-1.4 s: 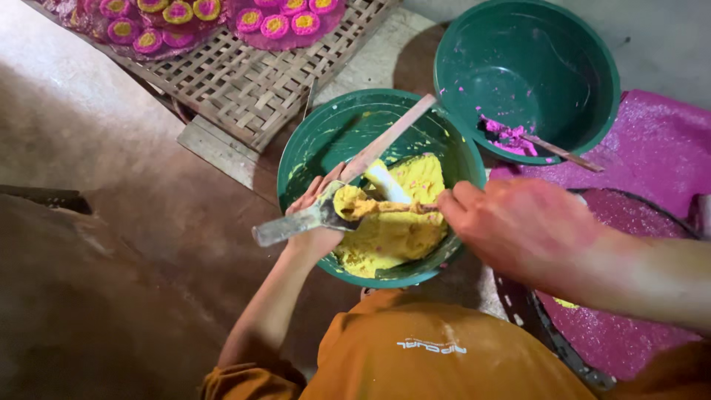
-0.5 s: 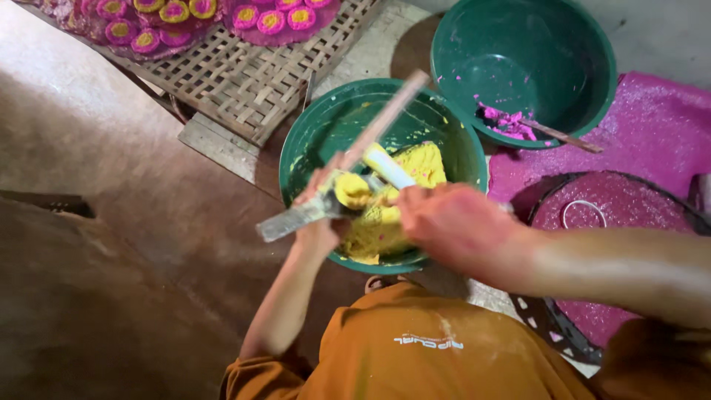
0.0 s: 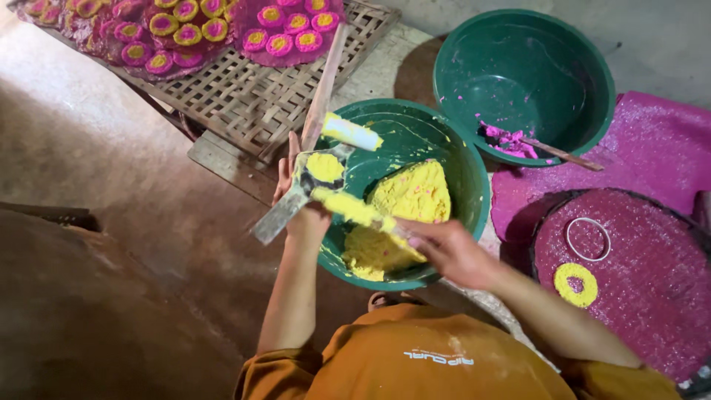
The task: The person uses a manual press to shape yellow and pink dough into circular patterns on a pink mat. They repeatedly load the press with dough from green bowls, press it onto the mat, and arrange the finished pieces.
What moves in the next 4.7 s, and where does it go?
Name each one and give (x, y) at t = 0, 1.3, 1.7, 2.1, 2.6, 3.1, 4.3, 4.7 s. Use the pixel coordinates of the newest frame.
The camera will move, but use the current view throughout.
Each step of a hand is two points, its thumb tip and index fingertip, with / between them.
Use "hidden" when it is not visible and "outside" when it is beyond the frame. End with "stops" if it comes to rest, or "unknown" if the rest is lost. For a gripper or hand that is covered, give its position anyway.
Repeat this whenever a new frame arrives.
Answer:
wooden dough press with brass barrel: (317, 172) (650, 357) (688, 357) outside outside (696, 330) (641, 268) (655, 255)
wooden spatula with yellow dough: (372, 219) (415, 231) stops
white plastic ring: (589, 239) (589, 239) (589, 239) (589, 239) (592, 271) (583, 280) stops
round black tray with pink mat: (628, 283) (628, 283) (628, 283) (579, 268) (642, 274) stops
left hand: (340, 170)/(315, 133) (617, 354)/(624, 340) (647, 366)/(656, 338) (546, 209)/(530, 188) (565, 291)/(579, 271) (611, 260)/(605, 229) (560, 187)/(579, 188) (583, 173)/(603, 182)
right hand: (409, 239)/(391, 215) outside outside outside/(701, 377) outside outside/(671, 373) (693, 296)/(658, 335) (705, 291)/(678, 315)

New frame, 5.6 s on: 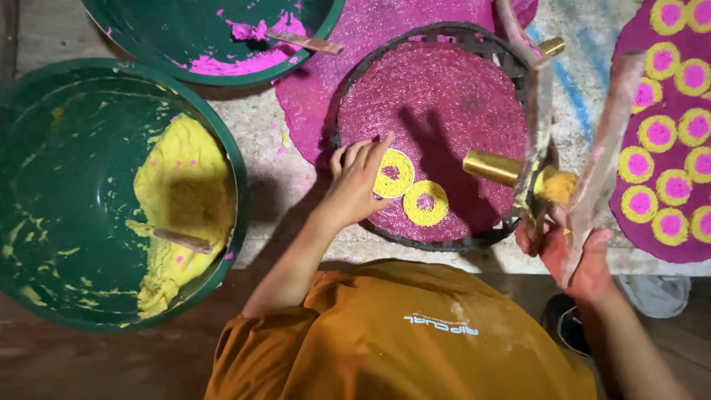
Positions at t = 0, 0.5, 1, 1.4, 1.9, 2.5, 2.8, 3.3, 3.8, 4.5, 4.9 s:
wooden dough press with brass barrel: (555, 183) (585, 194) (563, 178) (476, 170) (414, 156) (410, 143) (407, 154) (542, 149) (581, 186) (535, 167) (435, 167)
white plastic ring: (390, 173) (392, 118) (390, 157) (394, 175) (394, 175) (394, 175) (394, 175) (400, 179) (414, 128) (406, 159) (421, 165)
left hand: (393, 202)/(388, 132) (364, 108)/(354, 75) (379, 181)/(383, 177) (375, 147)/(376, 118) (301, 90)/(332, 102) (316, 85)/(333, 96) (313, 96)/(330, 107) (398, 196)/(394, 131) (397, 137)/(375, 79) (389, 179)/(389, 174) (341, 88)/(383, 87)
right hand: (618, 236)/(550, 215) (629, 251)/(543, 212) (603, 238)/(538, 203) (530, 212)/(485, 211) (456, 168)/(454, 185) (446, 162)/(448, 157) (443, 173)/(439, 179) (596, 181)/(545, 196) (628, 235)/(553, 216) (574, 208)/(507, 204) (478, 168)/(471, 211)

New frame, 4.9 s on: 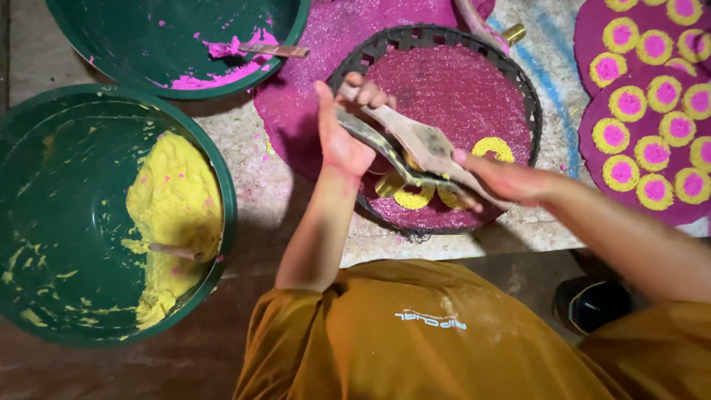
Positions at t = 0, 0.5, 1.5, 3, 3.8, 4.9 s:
wooden dough press with brass barrel: (417, 153) (393, 142) (483, 102) (451, 350) outside hidden
wooden spatula with yellow dough: (167, 250) (167, 250) (167, 250) (167, 250) (167, 250) (91, 234)
white plastic ring: (340, 164) (271, 192) stops
left hand: (315, 87)/(355, 81) (288, 98)/(318, 114) (380, 122)/(373, 83) (404, 341)/(417, 321) outside/(48, 387) unknown
right hand: (461, 151)/(460, 194) (427, 141)/(434, 151) (528, 115)/(518, 141) (523, 388)/(504, 322) outside (101, 241)/(118, 236)

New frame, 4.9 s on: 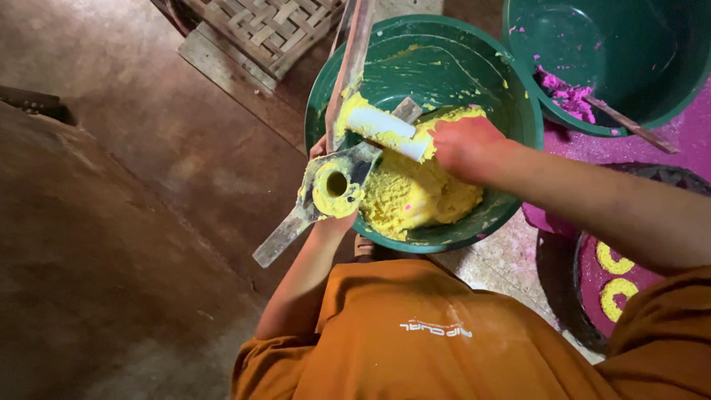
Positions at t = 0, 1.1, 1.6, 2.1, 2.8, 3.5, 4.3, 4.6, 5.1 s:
wooden dough press with brass barrel: hidden (386, 178) (380, 172) (371, 165) (354, 168) (338, 139) (351, 108) (346, 100) (299, 103)
wooden spatula with yellow dough: (422, 139) (475, 176) (460, 184) (442, 178) (417, 147) (406, 129) (385, 173) (387, 166) (406, 187)
right hand: (442, 152)/(445, 156) (544, 181)/(529, 184) (553, 220)/(530, 200) (545, 218)/(523, 197) (547, 192)/(521, 166) (494, 172)/(469, 143) (434, 200)/(423, 173) (436, 192)/(425, 163) (455, 211)/(434, 184)

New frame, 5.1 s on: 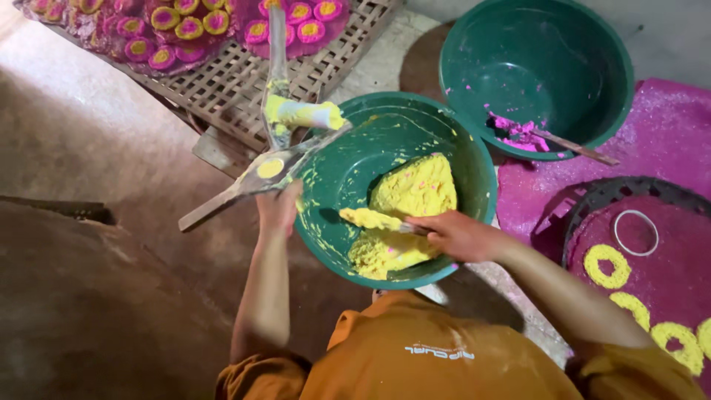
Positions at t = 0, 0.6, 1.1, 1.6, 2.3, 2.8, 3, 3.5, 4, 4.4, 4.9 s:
wooden dough press with brass barrel: (272, 161) (578, 290) outside outside outside outside outside outside outside outside (698, 258)
white plastic ring: (635, 232) (635, 232) (635, 232) (635, 232) (635, 232) (633, 268) stops
round black tray with pink mat: (655, 278) (655, 278) (655, 278) (655, 278) (686, 282) outside outside (668, 275) (702, 263) stops
wooden spatula with pink dough: (562, 141) (562, 141) (562, 141) (553, 120) stops
left hand: (300, 180)/(288, 152) (541, 310)/(543, 284) outside (626, 159)/(614, 112) (584, 267)/(573, 238) (631, 292)/(642, 285) (621, 284)/(628, 254) (569, 284)/(574, 274) (667, 194)/outside (675, 192)/(701, 181) (616, 173)/(630, 175)
right hand: (423, 237)/(401, 215) outside outside outside outside outside outside outside outside/(700, 358) outside outside

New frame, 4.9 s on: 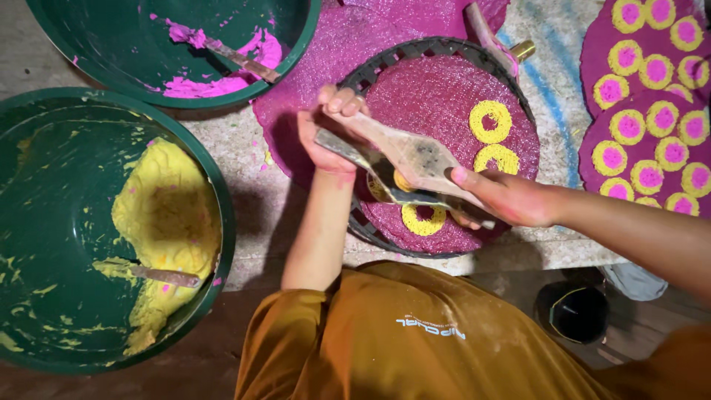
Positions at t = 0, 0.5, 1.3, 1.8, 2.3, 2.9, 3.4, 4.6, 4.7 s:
wooden dough press with brass barrel: (411, 167) (412, 154) (545, 188) (564, 211) (590, 221) (484, 158) (480, 148) (608, 203) (612, 210)
white plastic ring: (387, 182) (387, 182) (396, 180) (398, 178) (441, 164) (444, 167) (444, 167) (451, 170) (453, 170)
left hand: (309, 107)/(323, 103) (315, 81)/(332, 85) (393, 211)/(393, 143) (399, 207)/(401, 145) (442, 169)/(447, 125) (392, 68)/(419, 88) (394, 75)/(409, 92) (441, 196)/(444, 124) (443, 197)/(445, 123)
right hand: (456, 173)/(464, 223) (452, 167)/(442, 174) (598, 235)/(523, 211) (610, 262)/(536, 225) (633, 279)/(551, 240) (520, 170)/(520, 220) (514, 163)/(509, 180) (650, 247)/(569, 230) (646, 258)/(573, 232)

